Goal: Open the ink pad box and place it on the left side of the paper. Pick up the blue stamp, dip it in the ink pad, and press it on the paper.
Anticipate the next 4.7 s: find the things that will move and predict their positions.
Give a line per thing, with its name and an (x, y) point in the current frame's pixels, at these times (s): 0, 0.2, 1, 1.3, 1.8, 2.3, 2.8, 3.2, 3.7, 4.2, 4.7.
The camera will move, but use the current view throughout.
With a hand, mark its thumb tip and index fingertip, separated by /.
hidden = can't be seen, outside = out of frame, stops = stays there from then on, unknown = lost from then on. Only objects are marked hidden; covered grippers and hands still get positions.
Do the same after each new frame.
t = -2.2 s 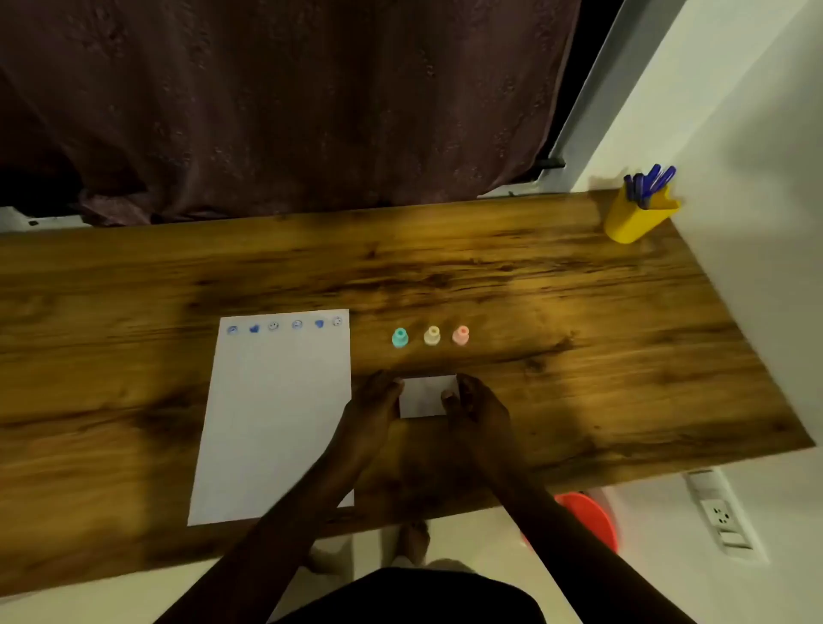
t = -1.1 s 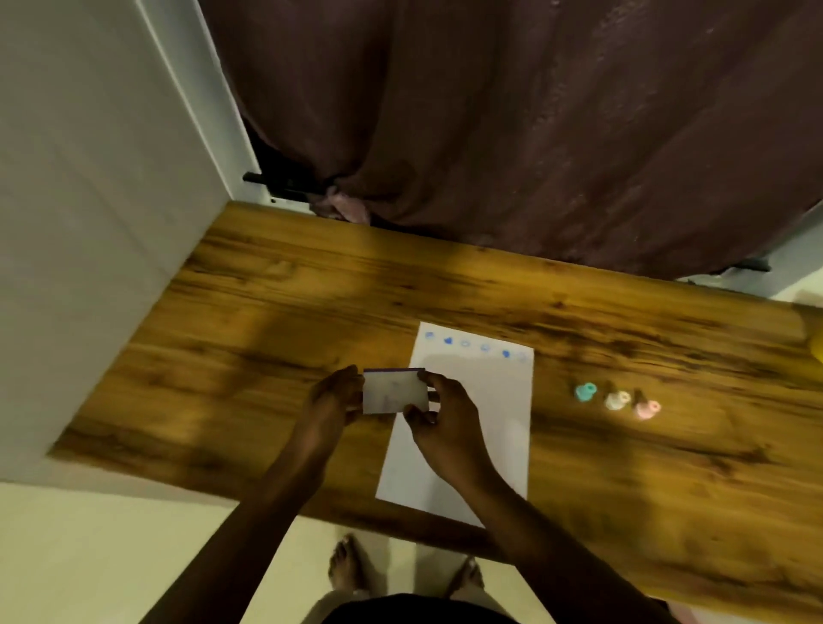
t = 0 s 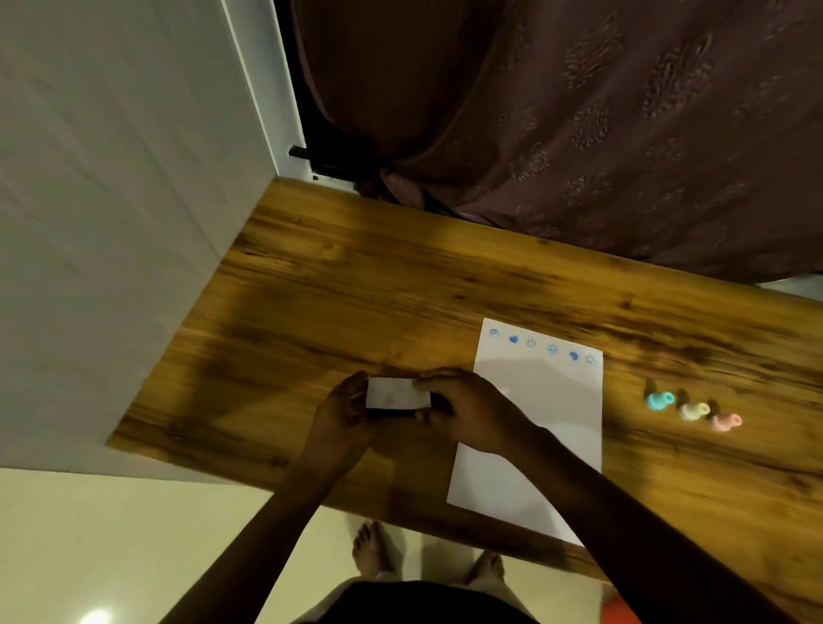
blue stamp: (660, 401) (660, 401) (660, 401) (660, 401) (660, 400) (660, 398) (618, 394) (546, 395) (431, 398) (413, 405) (427, 386)
blue stamp cap: hidden hidden hidden hidden hidden hidden hidden (545, 391) (375, 360) (371, 357) (393, 351)
left hand: (386, 420)/(375, 375) (374, 417)/(381, 374) (378, 410)/(382, 368) (382, 395)/(379, 359) (522, 399)/(516, 361) (604, 425)/(593, 383) (614, 409)/(608, 375) (544, 402)/(539, 383) (377, 370)/(378, 360) (369, 366)/(370, 355) (394, 356)/(390, 343)
right hand: (421, 412)/(416, 381) (418, 384)/(412, 369) (425, 366)/(426, 356) (438, 363)/(438, 361) (617, 384)/(615, 372) (666, 407)/(669, 394) (643, 388)/(632, 391) (567, 392)/(564, 379) (432, 400)/(433, 381) (420, 419)/(413, 403) (425, 390)/(431, 380)

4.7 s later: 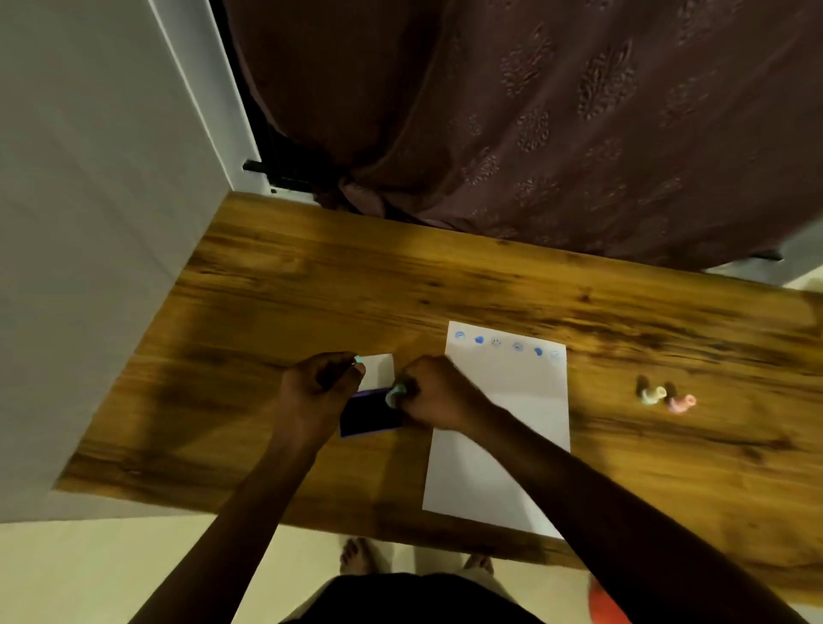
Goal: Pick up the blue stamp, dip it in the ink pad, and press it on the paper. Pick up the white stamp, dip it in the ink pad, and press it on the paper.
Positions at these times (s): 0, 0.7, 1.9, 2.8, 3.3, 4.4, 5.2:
blue stamp: (396, 394) (462, 347) (523, 391) (620, 443) (656, 473) stops
white stamp: (653, 395) (653, 395) (653, 395) (653, 395) (653, 395) (643, 391) (512, 387)
blue stamp cap: (358, 362) (380, 368) (495, 388) (612, 440) hidden hidden hidden
left hand: (358, 367)/(354, 354) (380, 376)/(376, 364) (495, 398)/(495, 379) (611, 455)/(622, 428) (622, 447)/(625, 431) (618, 431)/(621, 410) (489, 404)/(486, 379)
right hand: (393, 398)/(399, 387) (457, 349)/(465, 338) (531, 389)/(523, 375) (633, 438)/(616, 440) (655, 475)/(653, 462) (645, 389)/(649, 393) (517, 393)/(508, 372)

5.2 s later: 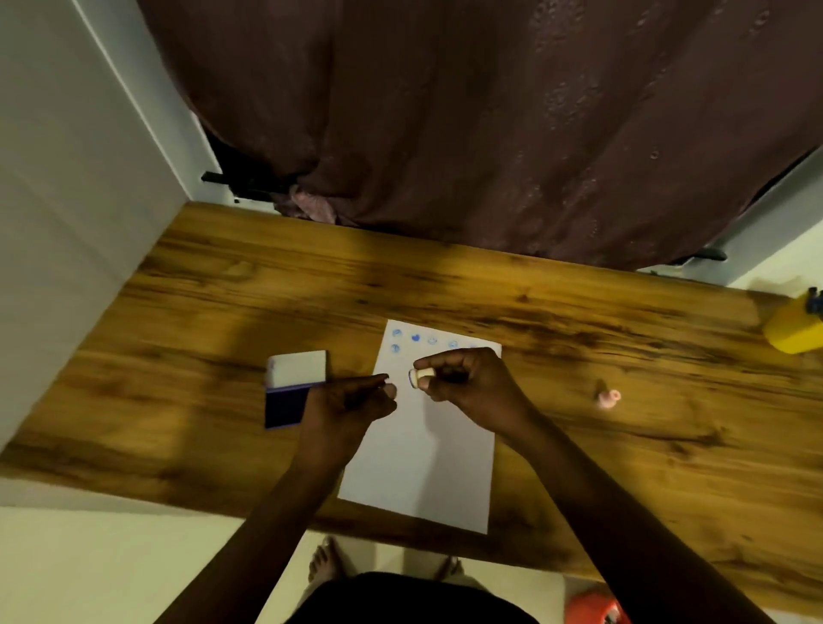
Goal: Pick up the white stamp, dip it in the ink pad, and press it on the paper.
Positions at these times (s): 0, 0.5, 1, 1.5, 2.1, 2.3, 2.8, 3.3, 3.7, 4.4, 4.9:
white stamp: (420, 377) (287, 398) (278, 408) (281, 402) (419, 346) (414, 345) (415, 346) (424, 329) (461, 374) (524, 423) (572, 419)
white stamp cap: (387, 381) (215, 381) (207, 387) (227, 372) (301, 376) (302, 374) (304, 366) (327, 362) (415, 385) (518, 419) hidden
left hand: (390, 392)/(389, 368) (218, 389)/(223, 381) (210, 395)/(212, 384) (232, 380)/(232, 367) (299, 388)/(302, 373) (301, 385)/(304, 371) (303, 375)/(307, 364) (327, 375)/(326, 360) (416, 401)/(417, 374) (514, 429)/(528, 399) (576, 432)/(568, 390)
right hand: (421, 382)/(416, 363) (283, 398)/(292, 385) (286, 419)/(283, 403) (284, 408)/(290, 391) (416, 345)/(425, 345) (410, 345)/(420, 337) (408, 350)/(420, 339) (418, 330)/(428, 339) (466, 374)/(459, 368) (533, 422)/(522, 418) (572, 418)/(575, 416)

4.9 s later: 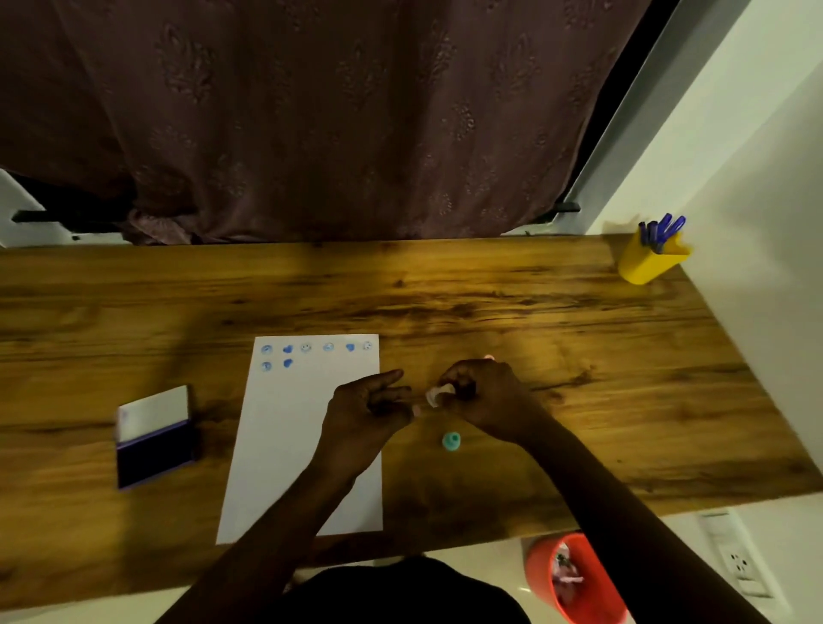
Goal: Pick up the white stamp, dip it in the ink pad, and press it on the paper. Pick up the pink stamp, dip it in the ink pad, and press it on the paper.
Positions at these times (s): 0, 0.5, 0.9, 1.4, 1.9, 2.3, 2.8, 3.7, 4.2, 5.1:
white stamp: (438, 395) (447, 411) stops
pink stamp: (489, 358) (489, 358) (477, 356) (462, 354) (393, 382) (331, 377) (160, 442) (135, 454) (191, 385) (310, 358)
pink stamp cap: hidden hidden hidden hidden (384, 383) (290, 395) (59, 457) (20, 458) (101, 437) (155, 418)
left hand: (427, 410)/(413, 371) (408, 414)/(407, 387) (410, 413)/(405, 392) (408, 401)/(406, 377) (386, 394)/(381, 362) (289, 406)/(285, 387) (56, 470)/(62, 456) (20, 470)/(24, 455) (99, 451)/(106, 432) (158, 429)/(150, 405)
right hand: (435, 394)/(441, 392) (451, 414)/(454, 410) (481, 385)/(468, 356) (465, 348)/(469, 357) (396, 370)/(395, 381) (325, 382)/(325, 363) (137, 449)/(162, 436) (142, 462)/(139, 456) (169, 392)/(185, 388) (296, 359)/(308, 348)

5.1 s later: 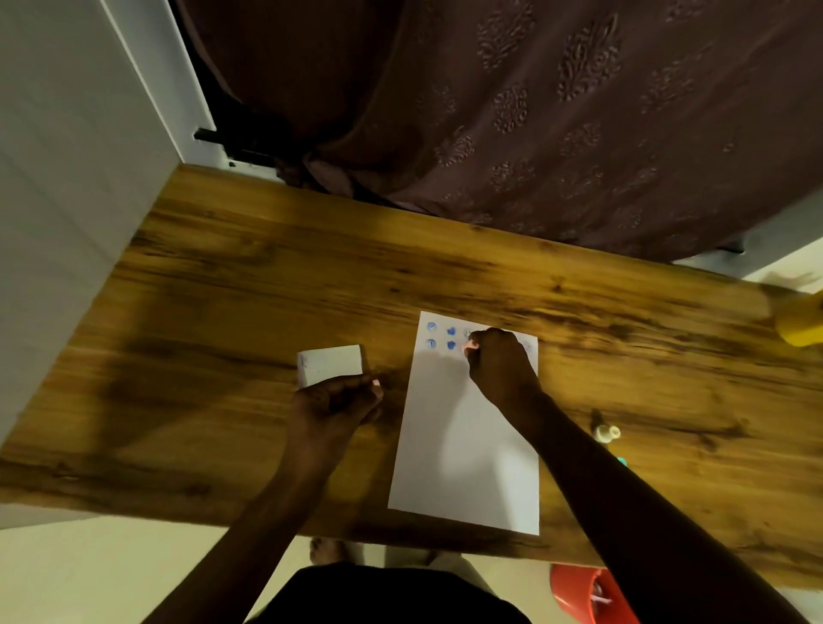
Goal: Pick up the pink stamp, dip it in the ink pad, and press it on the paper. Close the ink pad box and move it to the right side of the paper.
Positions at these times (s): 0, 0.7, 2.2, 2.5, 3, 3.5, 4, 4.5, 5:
pink stamp: (471, 346) (496, 328) (635, 392) (620, 403) (613, 402) (607, 405) stops
pink stamp cap: (375, 382) (411, 382) hidden hidden hidden hidden hidden hidden hidden
left hand: (381, 394)/(369, 368) (411, 396)/(413, 376) (592, 414)/(597, 389) (576, 417)/(585, 401) (562, 415)/(562, 393) (462, 391)/(458, 374) (312, 385)/(313, 377) (288, 397)/(304, 386) (294, 394)/(308, 372)
right hand: (468, 346)/(473, 336) (496, 326)/(497, 333) (629, 394)/(630, 389) (615, 404)/(621, 404) (603, 407)/(610, 397) (538, 355)/(532, 354) (390, 366)/(393, 360) (357, 369)/(365, 364) (361, 369)/(362, 367)

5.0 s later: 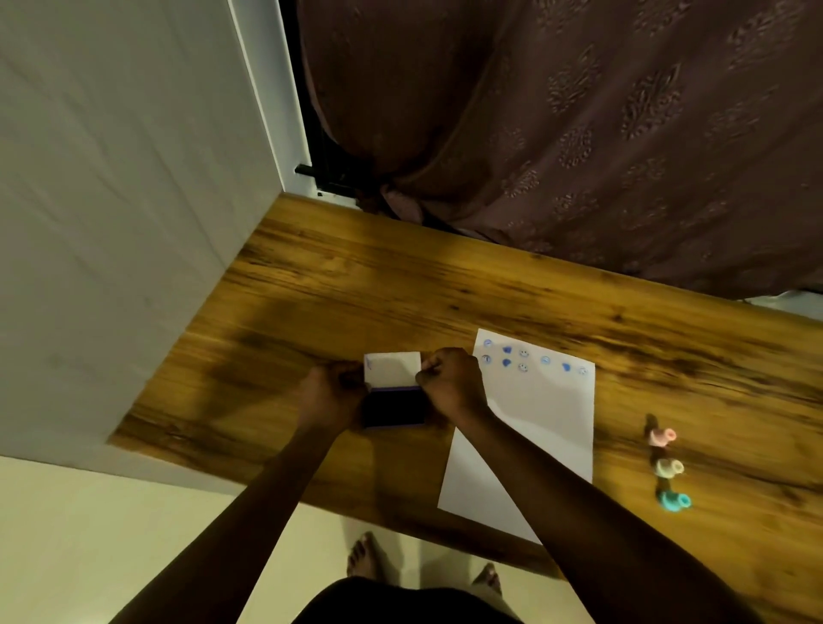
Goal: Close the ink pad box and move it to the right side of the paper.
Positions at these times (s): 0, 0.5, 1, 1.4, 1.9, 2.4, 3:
ink pad box with white lid: (393, 389) (395, 392) (394, 412) (395, 416) (393, 415) (394, 413) (585, 402)
left hand: (360, 390)/(373, 372) (360, 389)/(367, 379) (357, 406)/(364, 394) (371, 415)/(364, 405) (370, 413)/(369, 406) (369, 416)/(368, 402) (558, 401)/(553, 375)
right hand: (420, 374)/(421, 373) (424, 378)/(422, 372) (417, 387)/(419, 395) (414, 408)/(419, 397) (413, 407)/(417, 394) (418, 407)/(424, 395) (626, 416)/(635, 394)

